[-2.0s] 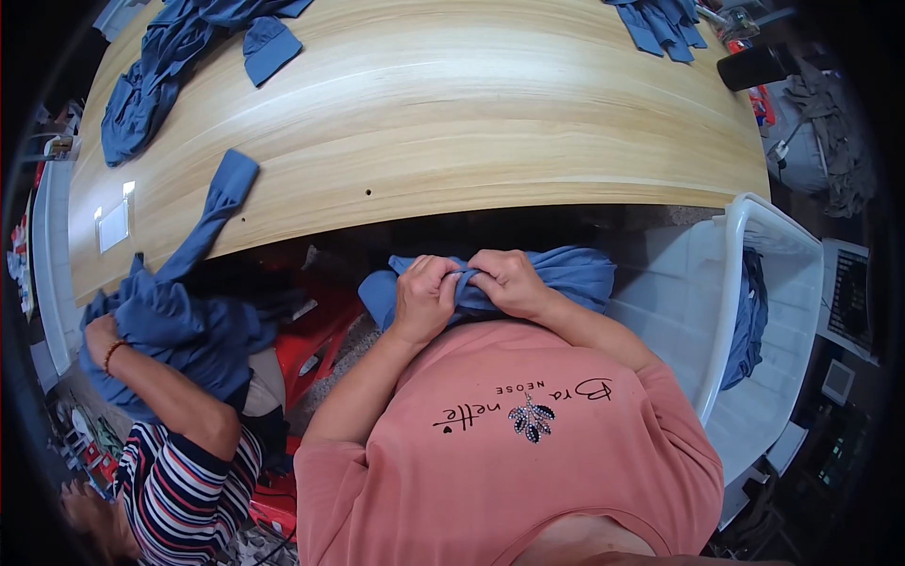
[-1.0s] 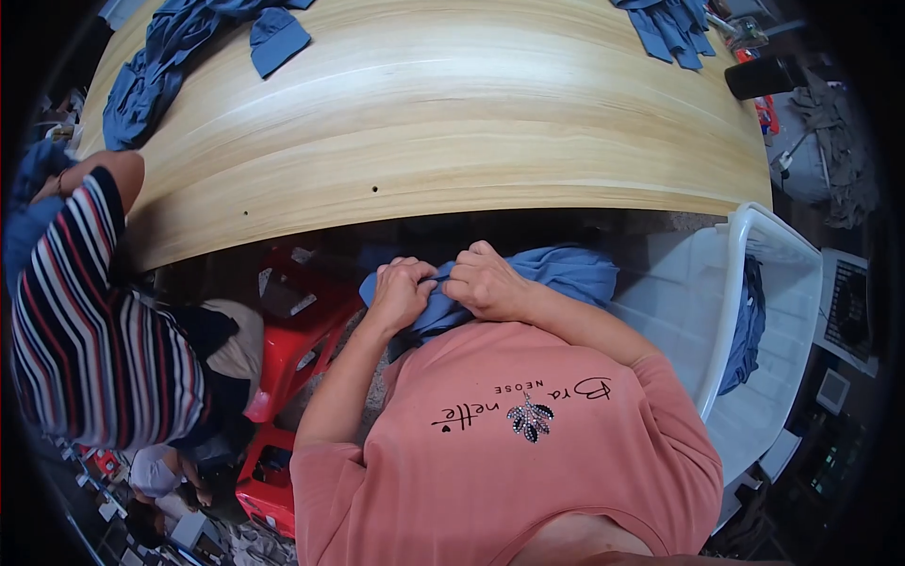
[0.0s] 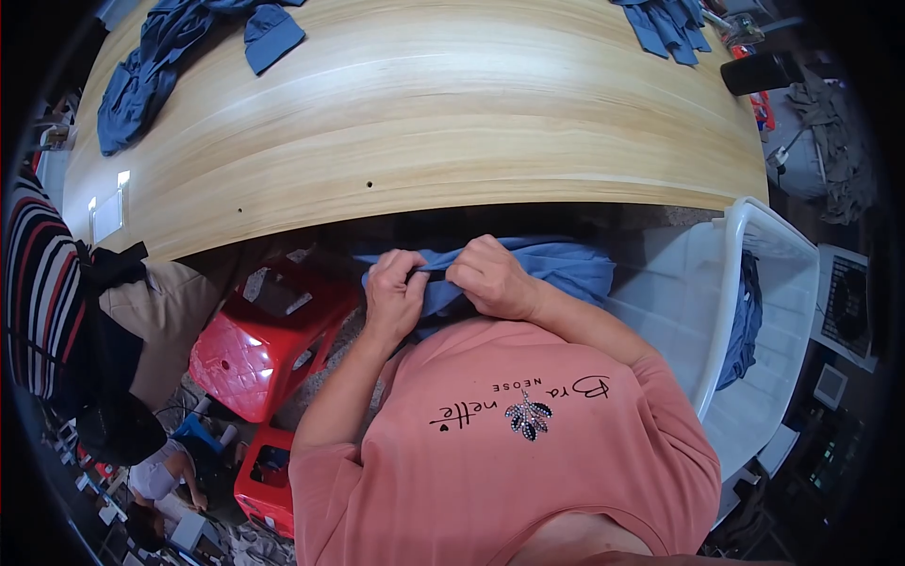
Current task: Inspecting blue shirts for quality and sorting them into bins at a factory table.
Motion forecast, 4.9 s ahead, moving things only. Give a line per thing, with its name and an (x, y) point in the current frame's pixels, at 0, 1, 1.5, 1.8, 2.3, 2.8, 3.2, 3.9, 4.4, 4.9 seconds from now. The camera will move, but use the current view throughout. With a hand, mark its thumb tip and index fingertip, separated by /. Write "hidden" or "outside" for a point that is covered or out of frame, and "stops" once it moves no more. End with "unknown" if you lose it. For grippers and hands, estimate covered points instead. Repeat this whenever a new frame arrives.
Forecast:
left hand: (424, 271)/(421, 266) (440, 271)/(437, 266) (443, 278)/(442, 280) (439, 276)/(443, 273) (441, 278)/(444, 273) (436, 273)/(440, 269) (441, 275)/(446, 271) (415, 261)/(416, 256) (425, 269)/(425, 269) (427, 275)/(427, 271)
right hand: (461, 284)/(456, 281) (464, 295)/(458, 288) (460, 298)/(454, 290) (457, 290)/(455, 283) (451, 286)/(447, 270) (455, 276)/(460, 268) (460, 265)/(458, 258) (448, 286)/(438, 279) (448, 294)/(446, 291) (449, 297)/(446, 290)

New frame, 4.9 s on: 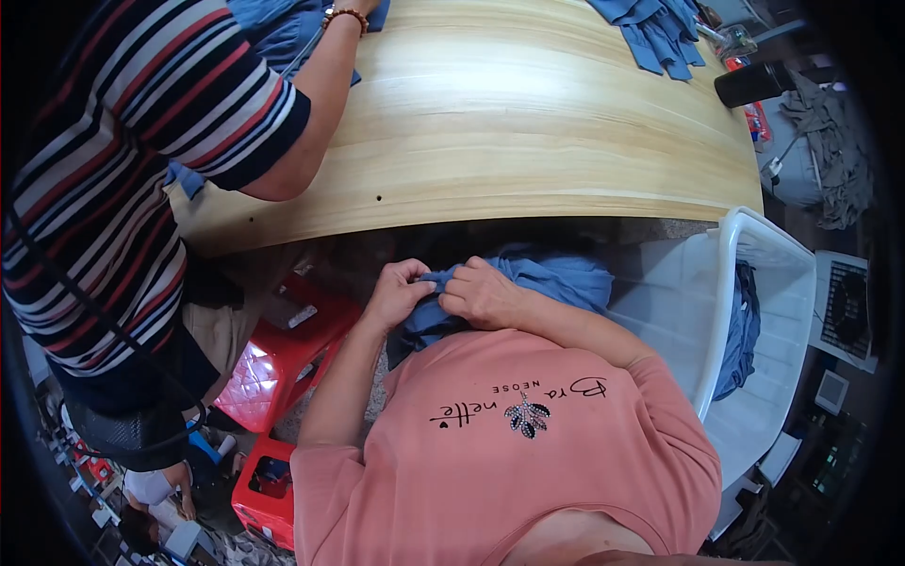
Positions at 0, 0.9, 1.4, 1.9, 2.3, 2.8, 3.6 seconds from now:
blue shirt: (537, 279) (528, 277) (534, 274) (578, 285) (528, 295) (594, 301) (792, 349)
left hand: (432, 288)/(432, 283) (430, 285)/(436, 281) (429, 278)/(431, 274) (411, 269)/(412, 266) (333, 264)/(334, 262) (467, 266)/(462, 238) (761, 433)/(824, 378)
right hand: (454, 308)/(451, 302) (446, 299)/(446, 292) (445, 282)/(439, 274) (425, 272)/(429, 266) (490, 302)/(489, 274) (507, 251)/(521, 227) (469, 261)/(466, 255)

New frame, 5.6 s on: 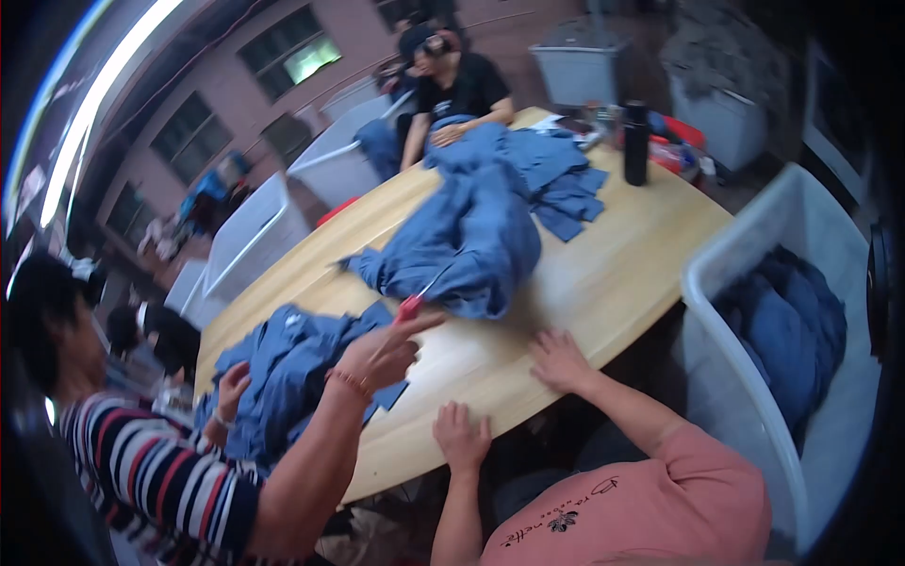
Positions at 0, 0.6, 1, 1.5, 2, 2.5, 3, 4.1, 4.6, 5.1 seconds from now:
left hand: (485, 420)/(463, 407) (473, 424)/(455, 409) (475, 427)/(457, 412) (473, 430)/(455, 414) (477, 421)/(456, 411) (503, 402)/(484, 390) (481, 417)/(462, 414) (496, 432)/(481, 418) (490, 423)/(471, 413) (473, 435)/(456, 421)
right hand: (531, 372)/(531, 344) (536, 392)/(538, 364) (542, 393)/(543, 368) (542, 395)/(545, 370) (537, 394)/(540, 372) (526, 388)/(529, 368) (527, 390)/(531, 371) (522, 387)/(529, 369) (529, 392)/(533, 372) (544, 393)/(547, 370)

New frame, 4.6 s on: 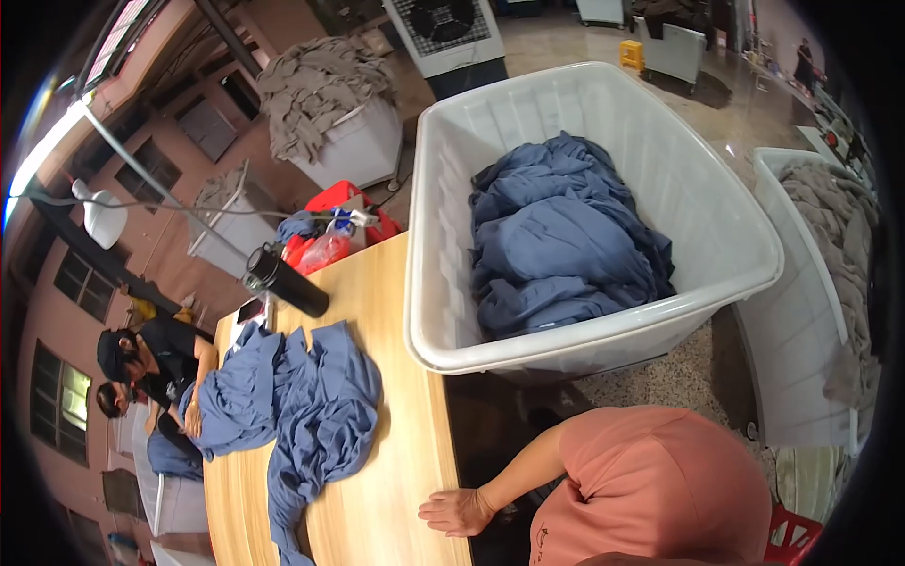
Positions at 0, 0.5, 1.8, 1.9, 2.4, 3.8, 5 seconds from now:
blue shirt: (325, 410) (325, 410) (325, 410) (325, 410) (325, 410) (325, 410) (367, 428)
blue shirt: hidden hidden hidden hidden hidden (385, 539) (437, 539)
left hand: outside outside outside outside outside outside (449, 528)/(429, 510)
right hand: (450, 534)/(433, 524) (456, 528)/(436, 518) (457, 527)/(436, 517) (458, 527)/(437, 517) (447, 532)/(431, 521) (480, 527)/(476, 530) (421, 412)/(397, 380)

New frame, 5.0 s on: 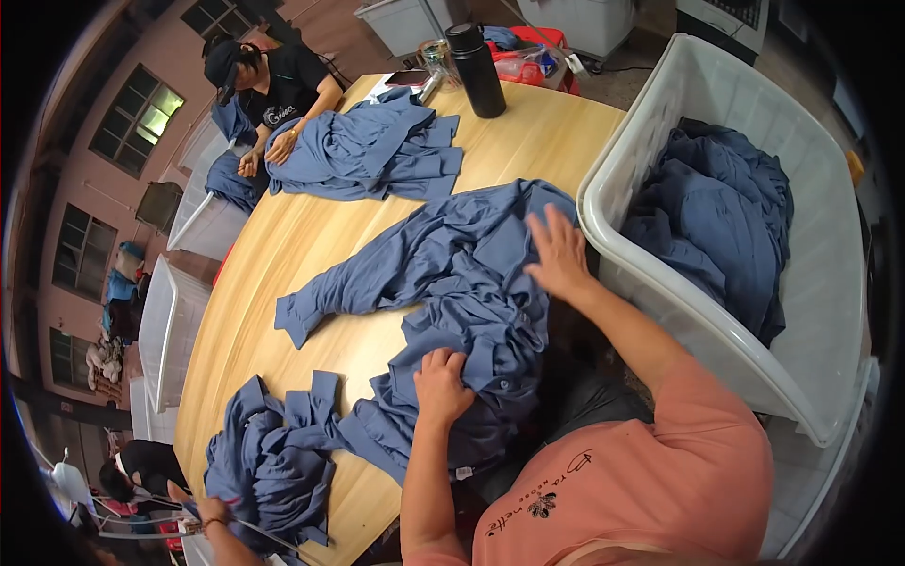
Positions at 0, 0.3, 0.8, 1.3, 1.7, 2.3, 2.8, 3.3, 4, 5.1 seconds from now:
blue shirt: (460, 243) (453, 256) (449, 282) (433, 285) (442, 280) (462, 320) (641, 408) (553, 429) (536, 439) (552, 399)
blue shirt: (445, 389) (446, 409) (465, 434) (465, 434) (453, 425) (426, 453) (427, 410) hidden hidden hidden
left hand: (465, 388)/(462, 358) (477, 404)/(467, 389) (416, 401)/(421, 399) (471, 358)/(473, 350) (454, 380)/(423, 360) (531, 400)/(521, 364) (677, 474)/(658, 434) (464, 522)/(451, 519) (499, 485)/(488, 479) (503, 449)/(503, 443)
right hand: (527, 264)/(532, 220) (537, 286)/(544, 280) (538, 352)/(533, 343) (527, 427)/(525, 417) (514, 362)/(500, 336) (528, 409)/(528, 394) (462, 402)/(453, 369) (593, 414)/(582, 397) (582, 392)/(576, 390) (516, 457)/(505, 461)

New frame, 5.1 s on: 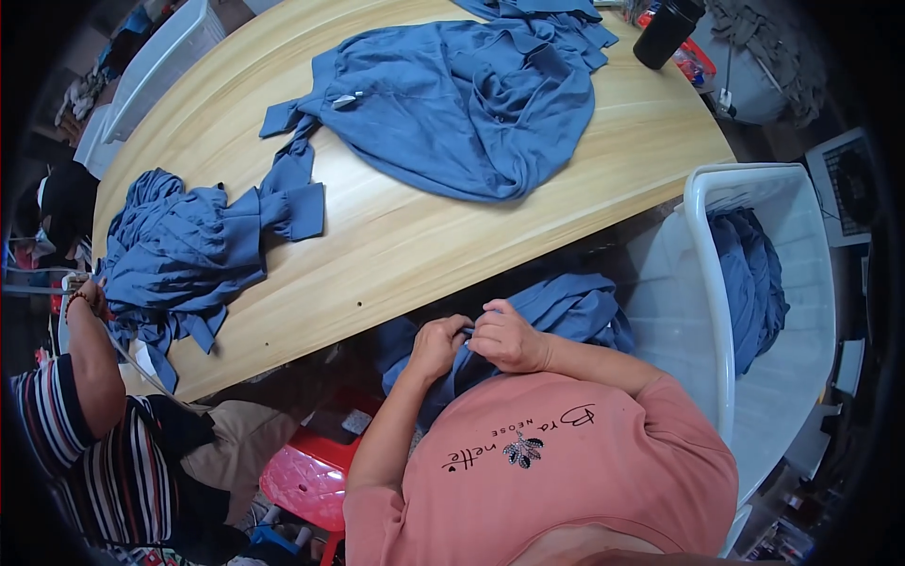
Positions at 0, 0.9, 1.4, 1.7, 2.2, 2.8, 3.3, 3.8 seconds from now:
left hand: (463, 333)/(467, 328) (469, 343)/(467, 342) (476, 355)/(476, 352) (465, 362)/(472, 355) (466, 349)/(470, 343) (467, 344)/(469, 343) (465, 348)/(463, 343) (455, 337)/(453, 335)
right hand: (482, 349)/(472, 347) (491, 347)/(485, 345) (492, 348)/(485, 346) (491, 350)/(483, 348) (486, 355)/(480, 355) (481, 350)/(474, 347) (474, 347)/(473, 336) (472, 329)/(479, 327)

